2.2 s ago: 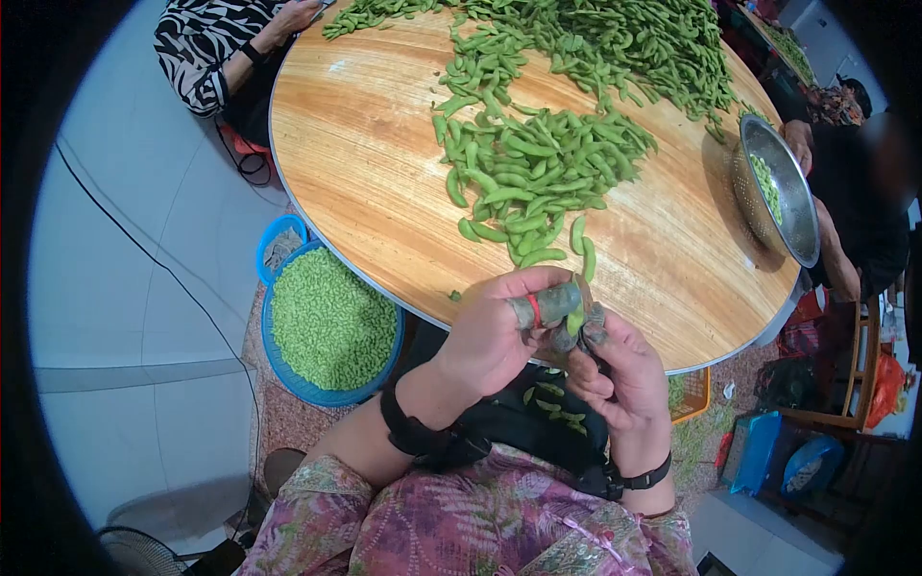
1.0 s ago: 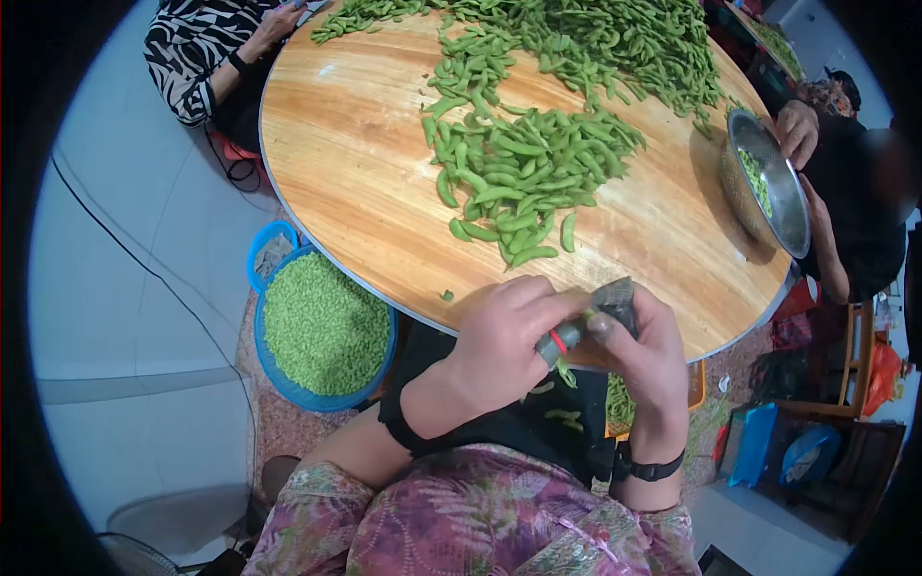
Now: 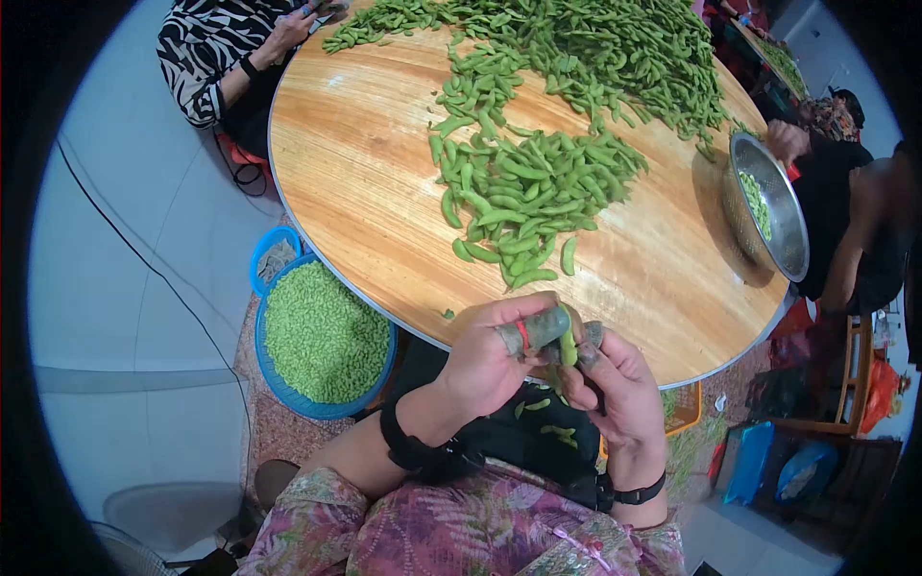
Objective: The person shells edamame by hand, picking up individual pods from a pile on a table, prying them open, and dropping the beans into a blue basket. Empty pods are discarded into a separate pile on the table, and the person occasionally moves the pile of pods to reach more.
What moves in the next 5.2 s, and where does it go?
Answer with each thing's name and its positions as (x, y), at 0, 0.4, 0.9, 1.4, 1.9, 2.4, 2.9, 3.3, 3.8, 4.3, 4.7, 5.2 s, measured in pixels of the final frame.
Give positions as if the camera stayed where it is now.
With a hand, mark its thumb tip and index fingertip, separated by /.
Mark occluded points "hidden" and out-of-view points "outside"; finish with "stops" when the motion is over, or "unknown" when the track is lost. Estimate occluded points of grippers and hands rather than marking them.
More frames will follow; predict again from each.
small dark shelling knife: (589, 377) hidden hidden hidden (628, 306) (622, 319) (592, 270) (610, 319) (578, 363) (603, 341) (609, 330) hidden
green edamame pod: (568, 344) (567, 307) (549, 298) (580, 306) (574, 309) (576, 326) hidden hidden hidden hidden hidden hidden
green edamame pod: (568, 256) (568, 256) (568, 256) (568, 256) (568, 256) (568, 256) (567, 255) (565, 302) (548, 306) (566, 314) (575, 307) (555, 411)
left hand: (560, 326)/(569, 322) (573, 323)/(565, 294) (536, 297)/(548, 273) (571, 320)/(588, 282) (546, 297)/(563, 295) (559, 327)/(572, 318) (494, 305)/(510, 296) (552, 311)/(565, 284) (551, 323)/(561, 308) (571, 335)/(558, 313) (561, 328)/(568, 306) (553, 398)/(558, 389)
right hand: (586, 342)/(568, 350) (591, 326)/(581, 326) (558, 329)/(566, 327) (594, 300)/(586, 301) (604, 295)/(596, 297) (596, 312)/(590, 314) (575, 275)/(590, 274) (581, 313)/(580, 309) (580, 331)/(560, 346) (580, 336)/(573, 334) (590, 322)/(586, 324) (563, 401)/(558, 411)

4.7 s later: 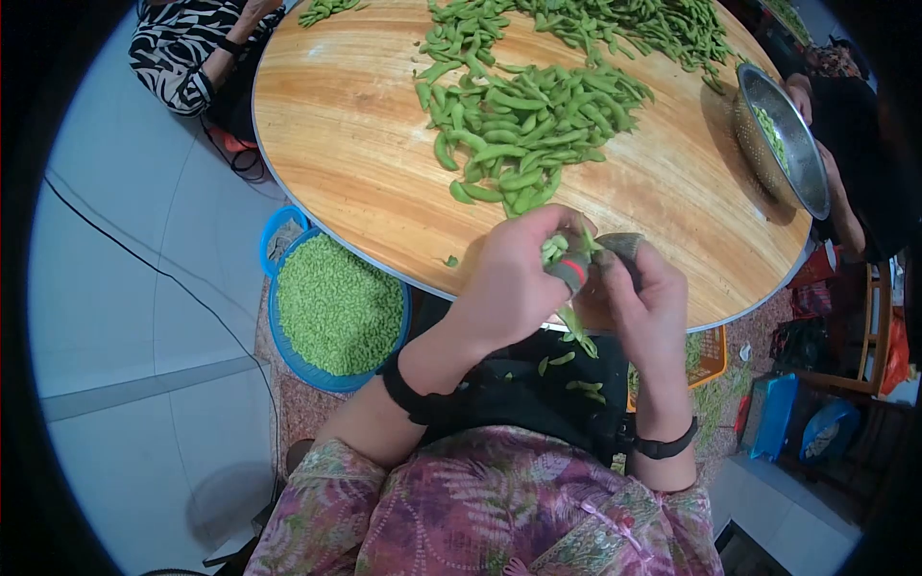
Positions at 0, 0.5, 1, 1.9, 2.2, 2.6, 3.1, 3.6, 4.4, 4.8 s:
small dark shelling knife: (628, 265) hidden hidden (572, 286) (578, 286) hidden hidden hidden (619, 215) (610, 245)
green edamame pod: (589, 242) (574, 359) (531, 285) hidden hidden hidden hidden hidden hidden hidden
green edamame pod: (541, 213) (541, 213) (541, 213) (555, 262) (559, 271) (577, 282) (584, 247) hidden hidden hidden
green edamame pod: hidden hidden hidden hidden hidden hidden hidden hidden (565, 234) (548, 313)
left hand: (575, 265)/(581, 241) (569, 342)/(575, 332) (516, 293)/(520, 268) (524, 250)/(534, 224) (544, 253)/(529, 237) (559, 266)/(565, 244) (566, 233)/(574, 199) (543, 226)/(550, 200) (534, 232)/(541, 214) (445, 286)/(442, 246)
right hand: (606, 257)/(602, 261) (583, 347)/(578, 359) (551, 287)/(540, 302) (578, 268)/(550, 277) (581, 263)/(557, 280) (589, 274)/(567, 288) (605, 240)/(592, 254) (582, 238)/(578, 240) (589, 207)/(583, 209) (600, 245)/(586, 240)

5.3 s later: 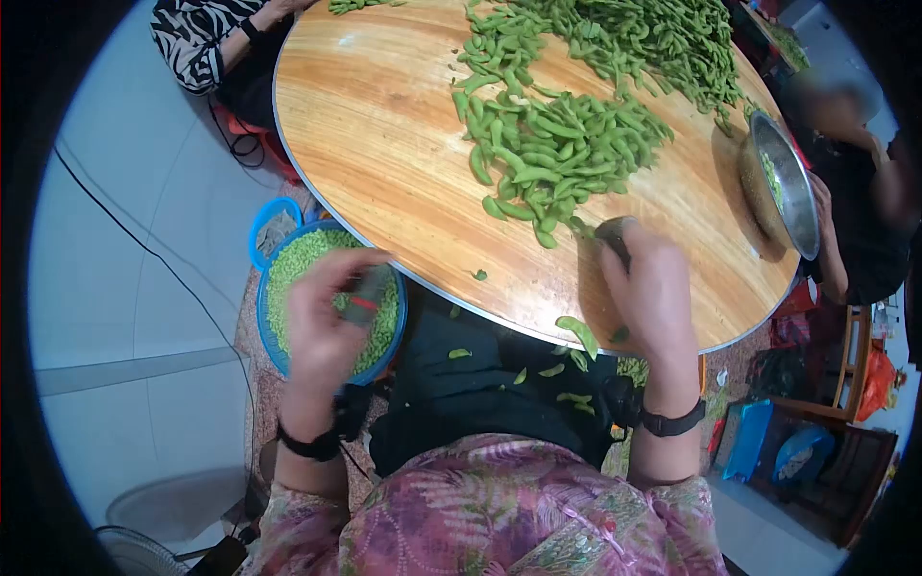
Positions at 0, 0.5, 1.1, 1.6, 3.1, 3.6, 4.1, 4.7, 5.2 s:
small dark shelling knife: (618, 245) (612, 319) (610, 312) (609, 307) hidden hidden (624, 305) (627, 293) (629, 284)
green edamame pod: (582, 228) (590, 282) (583, 275) (572, 283) hidden hidden hidden hidden hidden
green edamame pod: hidden hidden hidden hidden (619, 244) (613, 239) (609, 278) (582, 270) hidden
green edamame pod: hidden hidden hidden hidden hidden hidden (597, 215) (597, 215) (594, 262)
left hand: (379, 285)/(383, 257) (580, 274)/(587, 256) (590, 305)/(581, 290) (562, 300)/(572, 284) (605, 296)/(609, 264) (605, 265)/(606, 249) (603, 265)/(599, 271) (556, 280)/(571, 257) (579, 277)/(583, 246)
right hand: (607, 250)/(614, 236) (616, 297)/(597, 311) (590, 314)/(577, 314) (583, 304)/(576, 308) (636, 260)/(625, 264) (625, 272)/(612, 286) (629, 287)/(610, 305) (608, 282)/(596, 294) (611, 273)/(611, 275)

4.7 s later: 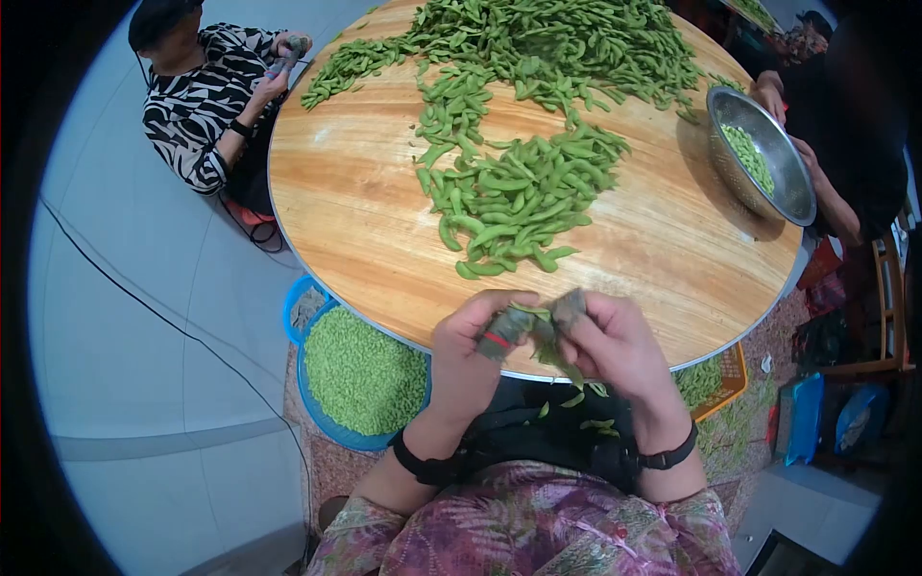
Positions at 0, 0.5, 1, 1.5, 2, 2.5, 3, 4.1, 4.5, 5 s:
small dark shelling knife: (587, 326) (589, 317) hidden hidden hidden (584, 327) (578, 354) (600, 284) (599, 238) (618, 239)
green edamame pod: (545, 261) (545, 305) (519, 303) (508, 276) hidden hidden hidden hidden hidden hidden
green edamame pod: (560, 252) (560, 252) (560, 252) (560, 252) (573, 263) (555, 317) (553, 322) (560, 329) stops
left hand: (519, 327)/(528, 304) (536, 321)/(538, 291) (517, 317)/(510, 309) (519, 313)/(515, 290) (523, 346)/(540, 323) (535, 315)/(543, 294) (542, 323)/(543, 312) (523, 329)/(532, 316) (545, 325)/(555, 305) (553, 312)/(564, 278)
right hand: (562, 320)/(555, 333) (567, 311)/(571, 311) (548, 324)/(537, 345) (536, 302)/(527, 316) (566, 277)/(589, 276) (563, 330)/(563, 337) (569, 324)/(558, 341) (598, 274)/(611, 271) (587, 244)/(598, 234) (599, 241)/(607, 250)

